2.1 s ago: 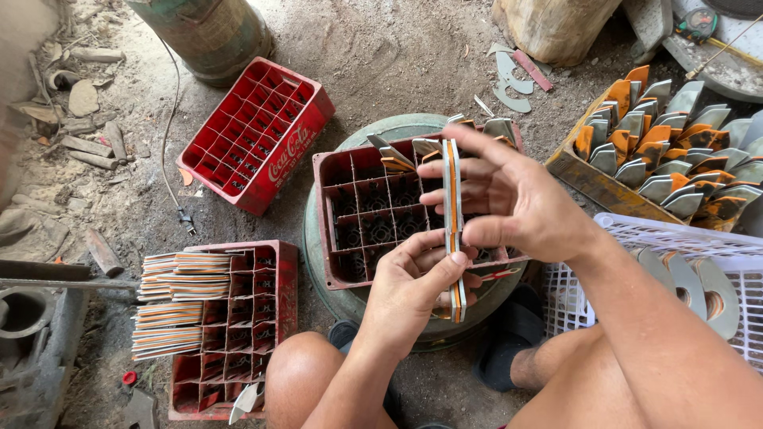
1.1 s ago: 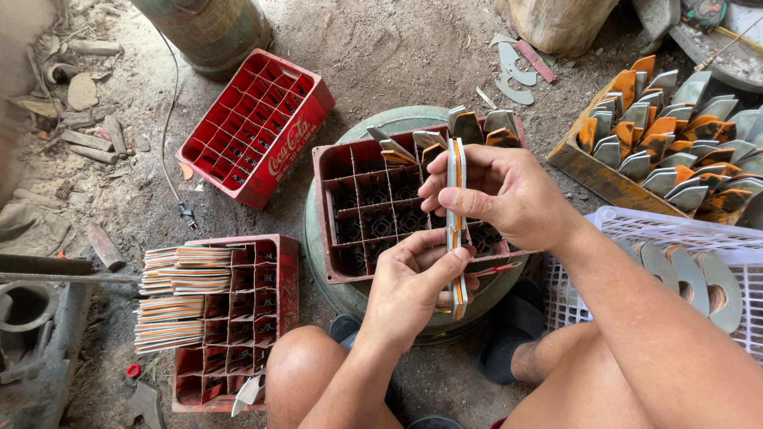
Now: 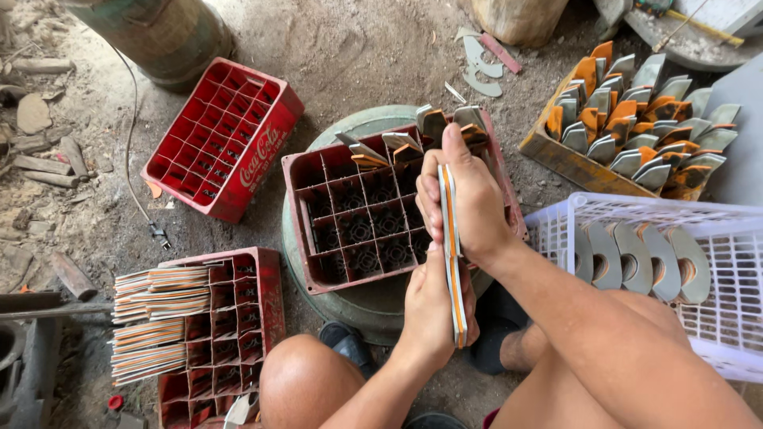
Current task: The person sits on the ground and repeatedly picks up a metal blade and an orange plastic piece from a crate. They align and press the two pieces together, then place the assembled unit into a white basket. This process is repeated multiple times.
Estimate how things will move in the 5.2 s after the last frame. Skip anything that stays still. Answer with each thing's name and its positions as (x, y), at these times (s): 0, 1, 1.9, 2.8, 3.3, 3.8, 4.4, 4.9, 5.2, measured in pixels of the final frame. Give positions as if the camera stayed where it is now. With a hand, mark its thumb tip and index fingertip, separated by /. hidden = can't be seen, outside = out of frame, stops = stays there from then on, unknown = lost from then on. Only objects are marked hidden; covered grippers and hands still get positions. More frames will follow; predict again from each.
gray and orange curved blade stack: (452, 253) (451, 236) (457, 240) (432, 244) (401, 222) (430, 263) (402, 238) (493, 118) (671, 127)
left hand: (432, 242)/(460, 286) (425, 227)/(453, 264) (439, 232)/(468, 276) (392, 220)/(444, 244) (371, 211)/(415, 243) (396, 220)/(435, 256) (386, 226)/(413, 264) (386, 226)/(389, 210) (383, 242)/(391, 218)
right hand: (466, 125)/(442, 194) (512, 99)/(462, 177) (464, 98)/(455, 180) (424, 135)/(415, 193) (414, 158)/(377, 161) (388, 155)/(401, 200) (391, 149)/(374, 183) (486, 140)/(483, 106) (665, 151)/(688, 111)

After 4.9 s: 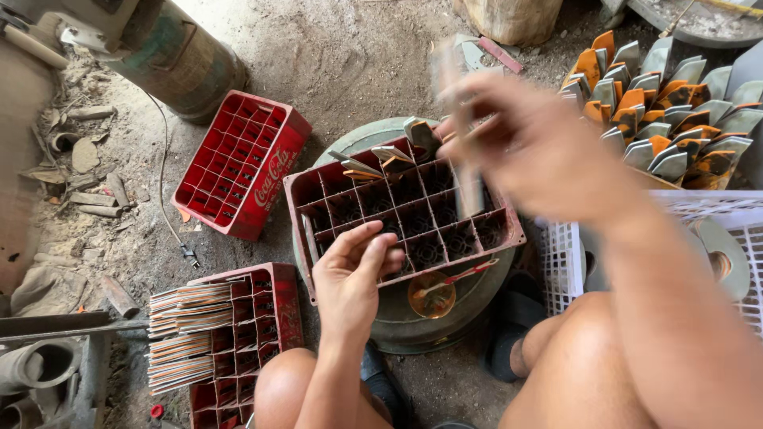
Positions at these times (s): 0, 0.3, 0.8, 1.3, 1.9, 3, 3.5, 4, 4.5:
gray and orange curved blade stack: (460, 131) (666, 120) (635, 265) (623, 250) (621, 245) hidden hidden hidden hidden
gray and orange curved blade stack: (361, 170) (361, 170) (361, 170) (361, 170) (361, 170) (361, 170) (356, 176) (344, 166) (333, 170)
left hand: (377, 238)/(381, 223) (376, 254)/(384, 230) (415, 277)/(417, 255) (440, 284)/(440, 273) (441, 295)/(449, 277) (401, 299)/(411, 290) (397, 267)/(384, 287) (319, 252)/(317, 264) (293, 254)/(297, 263)
right hand: (455, 153)/(450, 120) (661, 145)/(683, 102) (635, 271)/(657, 261) (603, 269)/(624, 255) (602, 264)/(626, 245) (354, 185)/(338, 175) (349, 194)/(348, 181) (335, 176)/(341, 168) (317, 173)/(321, 168)

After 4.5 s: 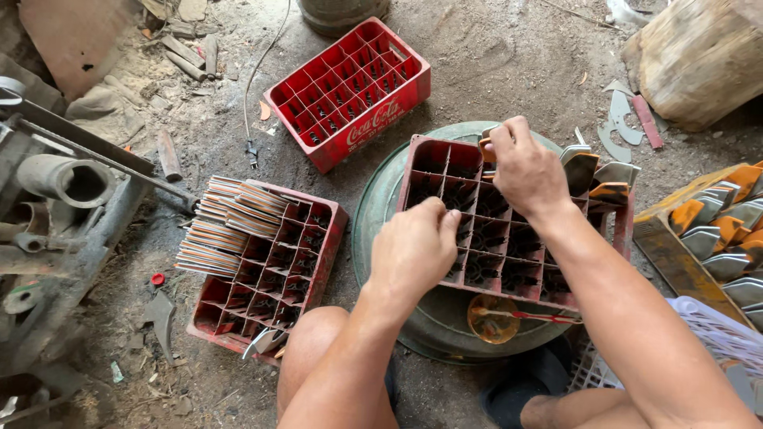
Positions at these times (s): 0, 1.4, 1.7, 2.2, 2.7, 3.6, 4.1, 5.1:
gray and orange curved blade stack: (488, 148) (531, 228) (533, 235) (532, 242) (538, 251) (532, 247) (540, 246) (533, 246)
left hand: (459, 214)/(447, 223) (543, 242)/(531, 231) (546, 247)/(535, 236) (546, 251)/(536, 239) (552, 259)/(544, 240) (546, 256)/(554, 254) (553, 258)/(552, 248) (534, 245)/(553, 288)
right hand: (490, 145)/(497, 142) (576, 204)/(562, 168) (573, 210)/(555, 176) (572, 214)/(552, 181) (561, 252)/(580, 138) (549, 242)/(563, 145) (572, 218)/(547, 186) (599, 187)/(561, 191)

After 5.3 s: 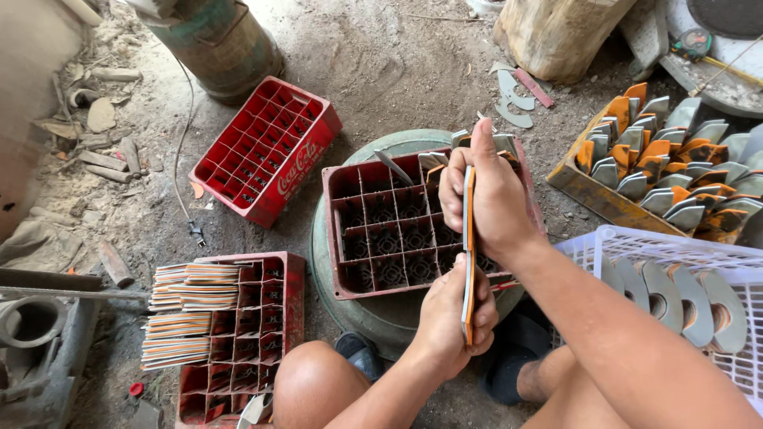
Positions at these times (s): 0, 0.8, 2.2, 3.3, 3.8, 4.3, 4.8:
gray and orange curved blade stack: (469, 253) (464, 251) (356, 227) (441, 238) (443, 240) (442, 245) (438, 245)
gray curved metal blade: (395, 168) (395, 168) (442, 162) (447, 235) (448, 240) (446, 245) (443, 245)
left hand: (457, 253)/(478, 290) (444, 252)/(472, 267) (362, 232)/(374, 220) (441, 243)/(445, 227) (442, 243)/(448, 228) (444, 245)/(451, 238) (440, 246)/(450, 242)
right hand: (486, 127)/(459, 188) (447, 142)/(454, 193) (403, 142)/(414, 109) (436, 226)/(430, 184) (438, 222)/(431, 189) (432, 223)/(428, 193) (430, 227)/(427, 197)

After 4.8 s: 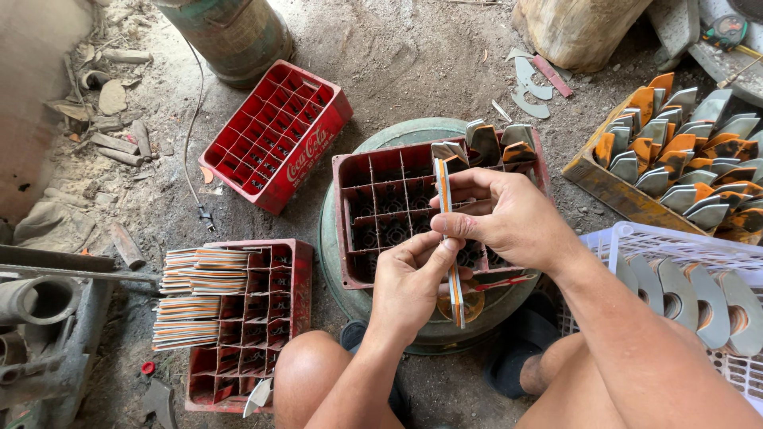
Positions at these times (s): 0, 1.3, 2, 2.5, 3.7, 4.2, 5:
gray and orange curved blade stack: (449, 241) (456, 253) (460, 244) (452, 258) (451, 270) (445, 266) (438, 236)
gray curved metal blade: (454, 241) (461, 253) (464, 244) (457, 258) (454, 269) (449, 266) (444, 236)
left hand: (452, 241)/(462, 237) (466, 268)/(480, 262) (470, 267)/(475, 254) (431, 241)/(472, 279) (440, 255)/(463, 296) (435, 247)/(460, 293) (453, 268)/(464, 253)
right hand: (442, 222)/(438, 190) (458, 246)/(448, 157) (454, 200)/(441, 188) (459, 187)/(437, 199) (443, 145)/(442, 205) (441, 137)/(430, 201) (435, 247)/(424, 217)

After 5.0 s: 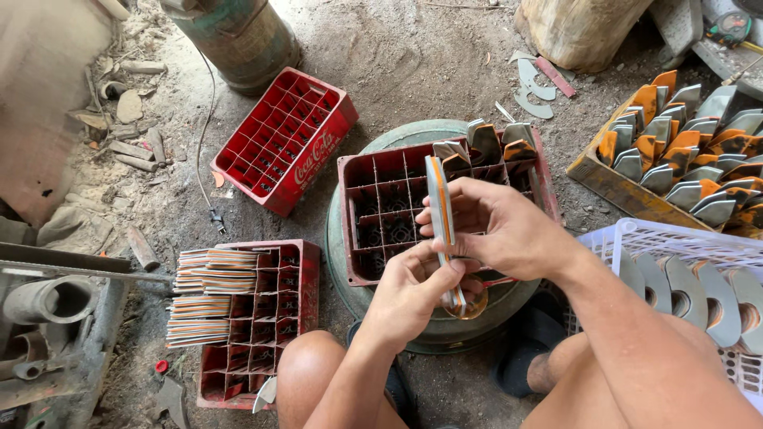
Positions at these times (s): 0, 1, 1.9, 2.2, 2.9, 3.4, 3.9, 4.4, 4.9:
gray and orange curved blade stack: (444, 232) (487, 261) (551, 179) outside (674, 291) (689, 288) (692, 286) (706, 283) hidden
gray curved metal blade: (449, 232) (490, 261) (556, 179) outside (674, 291) (689, 288) (692, 286) (706, 283) hidden
left hand: (458, 263)/(469, 250) (465, 249)/(488, 294) (468, 250)/(490, 272) (482, 274)/(490, 291) (478, 279)/(475, 293) (486, 282)/(478, 294) (489, 289)/(480, 297) (461, 308)/(450, 297) (444, 307)/(469, 289)
right hand: (440, 243)/(429, 214) (518, 142)/(496, 208) (560, 204)/(567, 159) outside (674, 301)/(699, 293) (663, 302)/(685, 294) (662, 301)/(685, 291) (697, 269)/(716, 270) (496, 171)/(490, 159)

